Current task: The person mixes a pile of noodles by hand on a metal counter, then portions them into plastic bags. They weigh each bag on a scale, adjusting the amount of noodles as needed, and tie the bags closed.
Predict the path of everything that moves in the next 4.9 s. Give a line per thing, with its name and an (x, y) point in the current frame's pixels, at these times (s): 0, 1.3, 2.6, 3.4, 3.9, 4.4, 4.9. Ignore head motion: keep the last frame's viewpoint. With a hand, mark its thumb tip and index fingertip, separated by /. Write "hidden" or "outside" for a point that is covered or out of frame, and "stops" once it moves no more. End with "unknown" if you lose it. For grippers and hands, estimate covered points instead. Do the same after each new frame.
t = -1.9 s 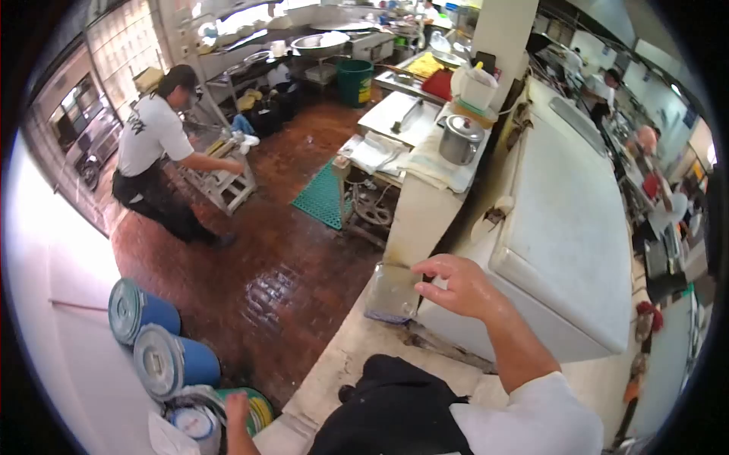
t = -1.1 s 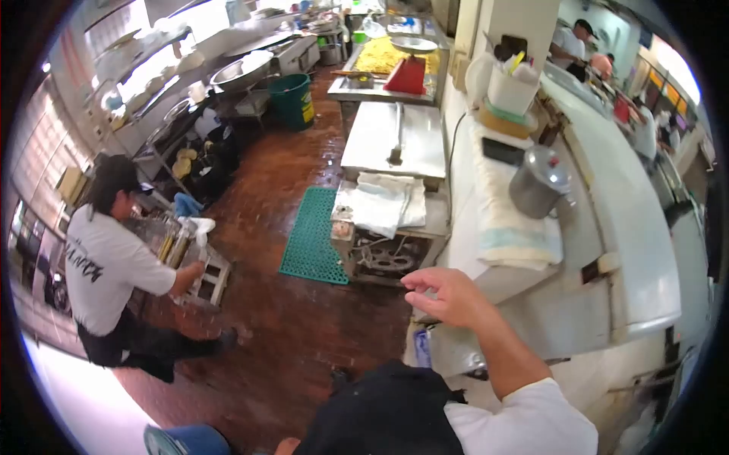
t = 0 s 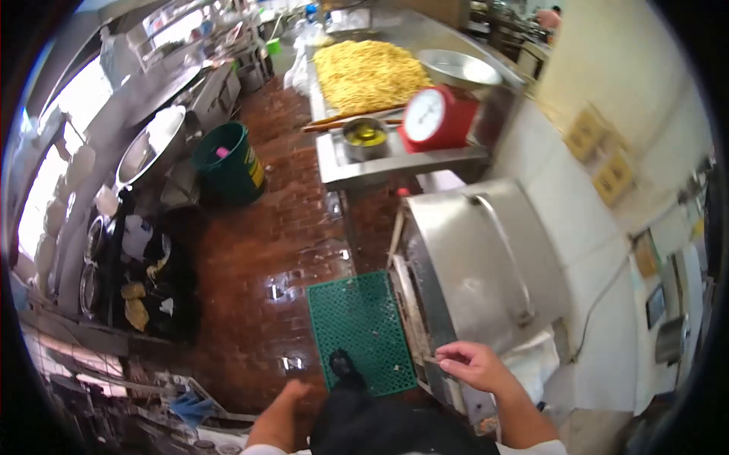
left hand: (310, 385)/(304, 386) (215, 179)/(214, 185) (222, 75)/(221, 79) (177, 114)/(180, 115) (175, 112)/(178, 112) (197, 82)/(196, 81) (251, 55)/(253, 54)
right hand: (441, 364)/(439, 351) (256, 106)/(262, 107) (258, 60)/(258, 62) (181, 113)/(182, 115) (178, 108)/(183, 110) (213, 69)/(214, 70) (273, 67)/(276, 70)

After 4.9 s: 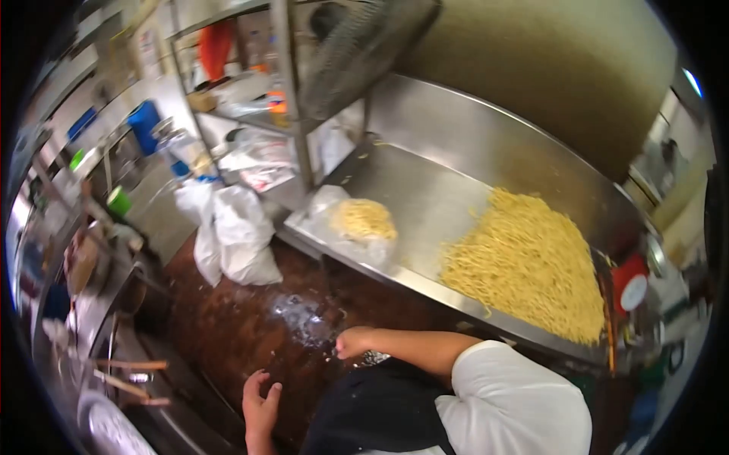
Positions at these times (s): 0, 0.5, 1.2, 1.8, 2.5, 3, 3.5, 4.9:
large pile of yellow noodles: (526, 264) (526, 264) (526, 264) (526, 268) (490, 245) (494, 261) (508, 260) (528, 260)
left hand: (278, 387)/(266, 376) (353, 369)/(349, 355) (520, 279)/(520, 259) (504, 226)/(501, 217) (448, 201)/(441, 178) (465, 217)/(464, 208) (520, 213)/(511, 202) (577, 213)/(573, 214)
right hand: (339, 357)/(344, 353) (463, 389)/(467, 387) (539, 338)/(533, 334) (531, 246)/(532, 240) (523, 225)/(523, 221) (542, 265)/(552, 259) (564, 236)/(565, 236) (593, 244)/(596, 241)

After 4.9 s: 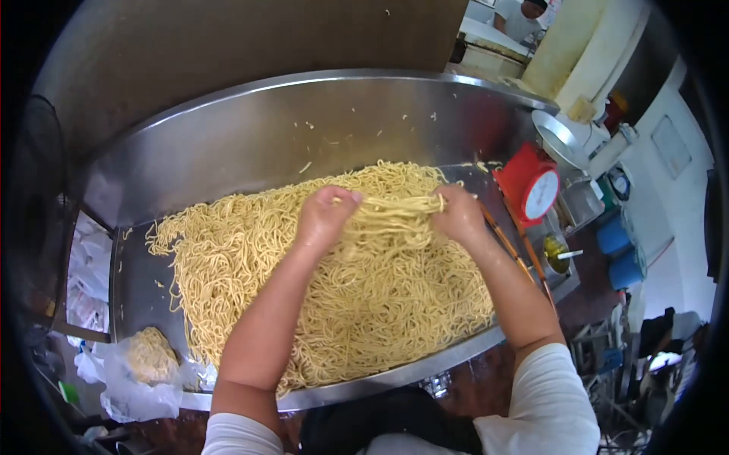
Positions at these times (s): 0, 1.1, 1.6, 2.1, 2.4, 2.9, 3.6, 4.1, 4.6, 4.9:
large pile of yellow noodles: (336, 279) (314, 267) (324, 263) (326, 272) (317, 273) (298, 276) (290, 278) (307, 272) stops
short thick noodle strand: hidden hidden hidden hidden (146, 300) (146, 300) (146, 300) (146, 300) (154, 301) (162, 292)
left hand: (358, 198)/(352, 201) (213, 289)/(203, 278) (317, 246)/(297, 231) (230, 280)/(219, 265) (273, 311)/(260, 284) (234, 323)/(224, 308) (206, 324)/(201, 294) (249, 267)/(242, 261) (141, 295)/(143, 284) (148, 297)/(148, 294)
right hand: (428, 214)/(432, 204) (398, 234)/(408, 218) (384, 218)/(385, 200) (420, 216)/(427, 204) (403, 224)/(412, 208) (331, 324)/(334, 310) (306, 282)/(309, 261) (344, 326)/(340, 307) (364, 324)/(364, 310) (337, 350)/(340, 338)

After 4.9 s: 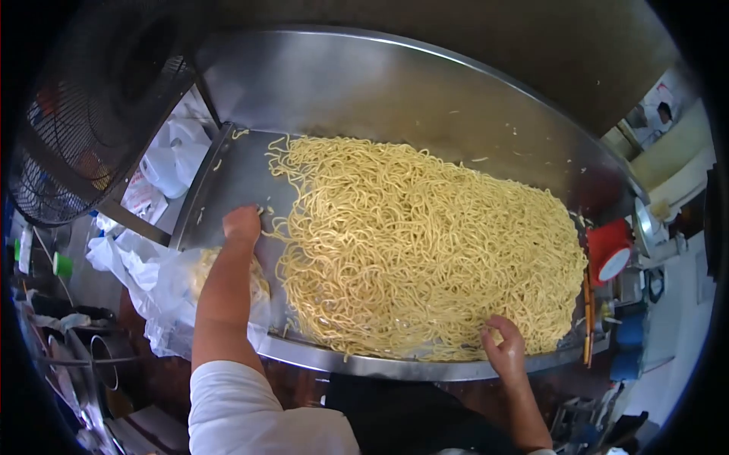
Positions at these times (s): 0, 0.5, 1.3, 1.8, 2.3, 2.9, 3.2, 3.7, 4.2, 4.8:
large pile of yellow noodles: (424, 248) (424, 248) (424, 248) (424, 248) (424, 248) (425, 250) (419, 245) (420, 250) (425, 251) (448, 257)
short thick noodle strand: (260, 212) (382, 310) (324, 336) (193, 294) hidden hidden hidden hidden hidden hidden
left hand: (252, 213)/(251, 208) (401, 285)/(398, 282) (168, 345)/(133, 320) (124, 300)/(125, 291) (297, 318)/(299, 273) (348, 233)/(336, 212) (290, 203)/(280, 190) (404, 237)/(403, 221) (378, 311)/(382, 280) (344, 301)/(338, 281)
right hand: (486, 331)/(492, 321) (409, 337)/(411, 308) (292, 325)/(283, 324) (180, 313)/(187, 294) (371, 312)/(381, 295) (417, 258)/(428, 250) (428, 282)/(431, 267) (469, 277)/(478, 264) (454, 316)/(463, 301) (494, 308)/(503, 298)

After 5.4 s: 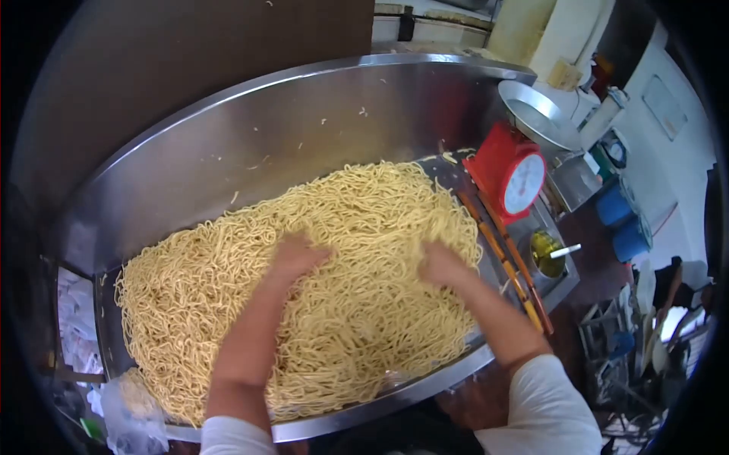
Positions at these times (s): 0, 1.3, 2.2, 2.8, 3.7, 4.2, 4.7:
large pile of yellow noodles: (313, 290) (326, 292) (297, 312) (287, 320) stops
bunch of thick noodle strands: hidden hidden hidden hidden (330, 391) (379, 353) (506, 283)
left hand: (329, 251)/(302, 232) (287, 324)/(280, 309) (422, 282)/(417, 265) (313, 405)/(311, 390) (307, 406)/(305, 396) (322, 404)/(323, 393) (344, 393)/(344, 391)
right hand: (420, 263)/(423, 246) (461, 273)/(455, 263) (487, 251)/(481, 238) (380, 370)/(372, 361) (364, 387)/(369, 379) (409, 340)/(411, 331) (556, 261)/(539, 248)

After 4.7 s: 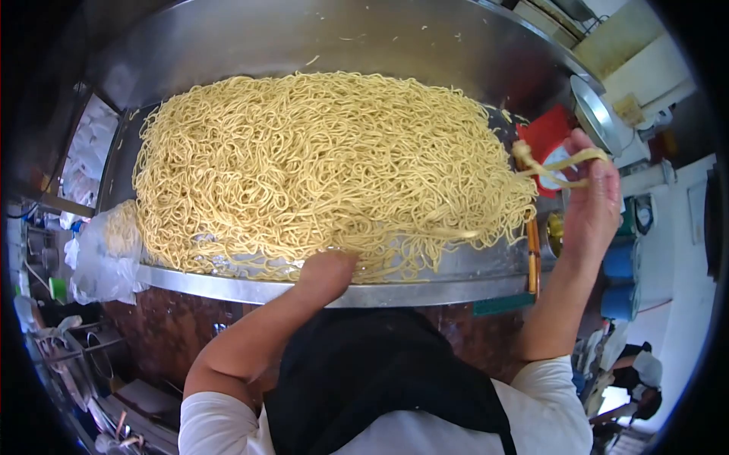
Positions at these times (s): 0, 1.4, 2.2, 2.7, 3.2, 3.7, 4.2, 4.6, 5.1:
bunch of thick noodle strands: (552, 166) (436, 161) (467, 195) (462, 197) (423, 156) (493, 173) (491, 189) (466, 193) (472, 178)
left hand: (347, 265)/(346, 265) (417, 163)/(410, 149) (368, 269)/(363, 265) (389, 224)/(371, 221) (393, 158)/(374, 151) (330, 274)/(327, 271) (329, 286)/(332, 279) (319, 243)/(317, 239) (338, 253)/(335, 236)
right hand: (593, 160)/(582, 148) (425, 175)/(424, 139) (449, 190)/(446, 187) (459, 172)/(441, 186) (393, 172)/(389, 152) (478, 149)/(469, 149) (475, 171)/(467, 173) (452, 179)/(446, 180) (460, 165)/(452, 166)

